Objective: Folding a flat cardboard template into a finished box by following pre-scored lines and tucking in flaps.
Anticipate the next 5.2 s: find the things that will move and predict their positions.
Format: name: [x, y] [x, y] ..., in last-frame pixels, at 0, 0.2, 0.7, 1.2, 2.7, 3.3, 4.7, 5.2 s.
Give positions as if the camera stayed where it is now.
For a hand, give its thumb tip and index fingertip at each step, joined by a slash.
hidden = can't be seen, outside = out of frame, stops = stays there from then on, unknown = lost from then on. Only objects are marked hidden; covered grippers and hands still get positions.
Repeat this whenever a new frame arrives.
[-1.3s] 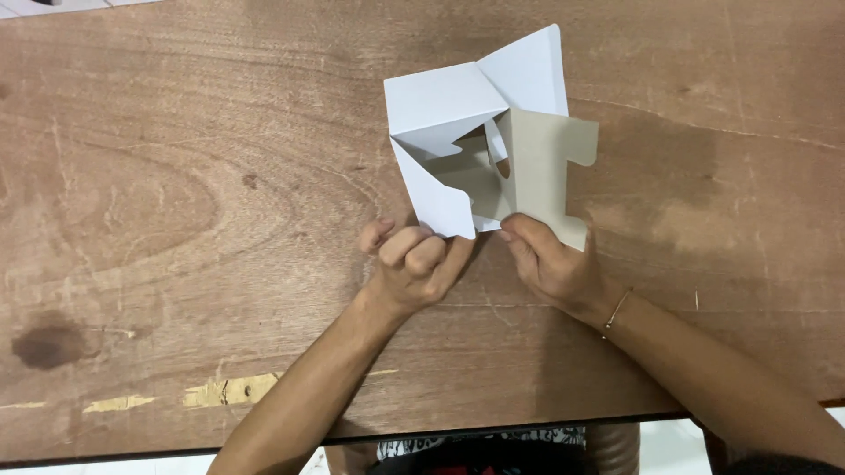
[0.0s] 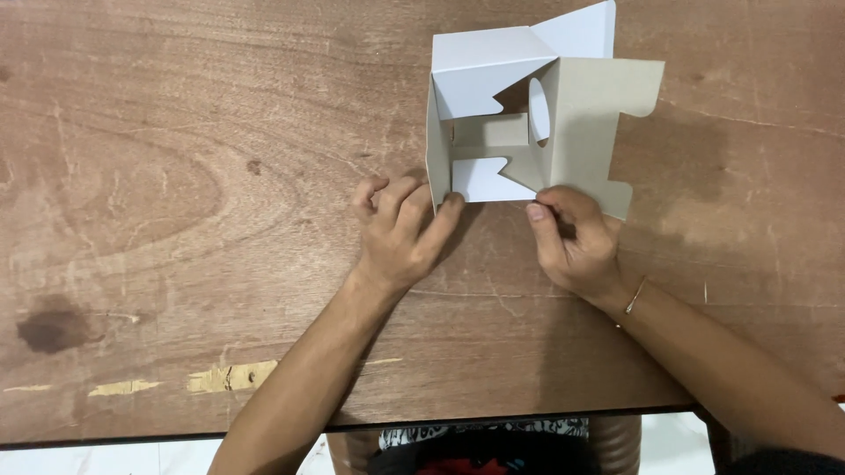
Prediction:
white cardboard box with oval window: [508, 121] [507, 117] [503, 118] [499, 114] [498, 108] [497, 108] [493, 104] [487, 98]
left hand: [450, 200]/[453, 206] [455, 202]/[459, 199] [461, 205]/[462, 199] [461, 203]/[468, 192] [463, 206]/[468, 192] [466, 207]/[471, 189] [465, 208]/[472, 181] [465, 204]/[469, 176]
right hand: [536, 201]/[541, 199] [539, 205]/[548, 197] [540, 211]/[626, 196] [529, 225]/[604, 208] [518, 218]/[546, 183] [507, 217]/[517, 185] [508, 219]/[550, 174] [504, 218]/[526, 185]

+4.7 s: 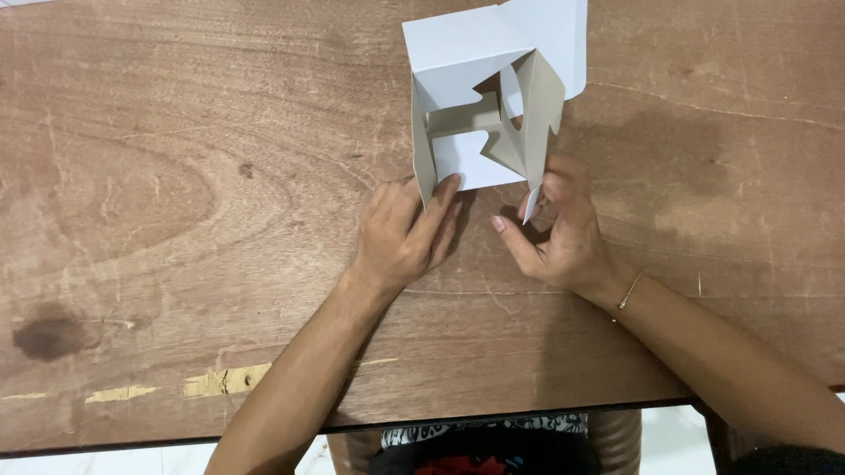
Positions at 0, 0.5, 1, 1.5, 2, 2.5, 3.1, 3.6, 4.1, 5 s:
white cardboard box with oval window: [481, 102] [474, 96] [476, 95] [474, 92] [473, 99] [497, 102] [453, 107] [505, 137] [478, 133] [426, 116]
left hand: [456, 206]/[461, 179] [455, 202]/[458, 174] [454, 202]/[459, 171] [454, 199]/[454, 167] [450, 208]/[454, 183] [453, 211]/[452, 185] [439, 185]/[440, 191] [475, 224]/[468, 239] [463, 206]/[458, 231] [437, 207]/[355, 158]
right hand: [499, 216]/[539, 171] [495, 216]/[515, 182] [496, 215]/[515, 182] [494, 217]/[513, 182] [502, 215]/[529, 178] [515, 214]/[551, 173] [485, 226]/[480, 219] [493, 221]/[476, 213] [514, 215]/[501, 213] [500, 232]/[506, 229]

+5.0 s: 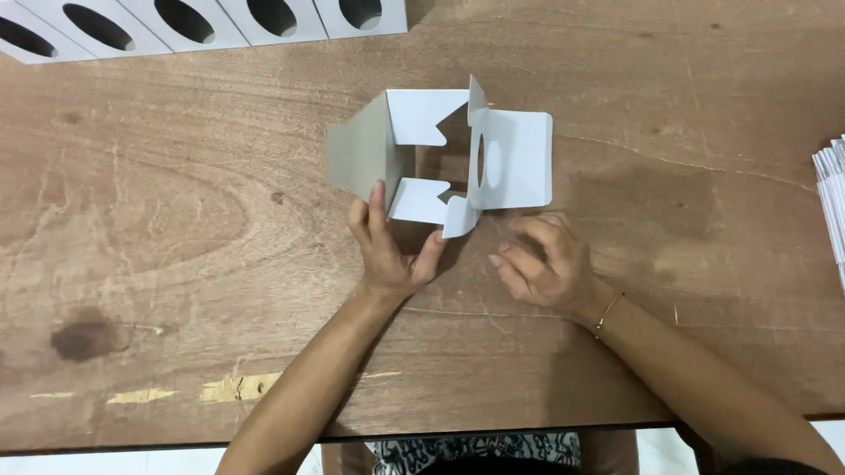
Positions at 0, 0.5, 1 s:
white cardboard box with oval window: [436, 156] [496, 188] [510, 229]
left hand: [442, 231]/[376, 187] [492, 269]/[503, 294] [485, 281]/[461, 245]
right hand: [496, 254]/[500, 250] [564, 230]/[565, 187] [581, 213]/[560, 194]

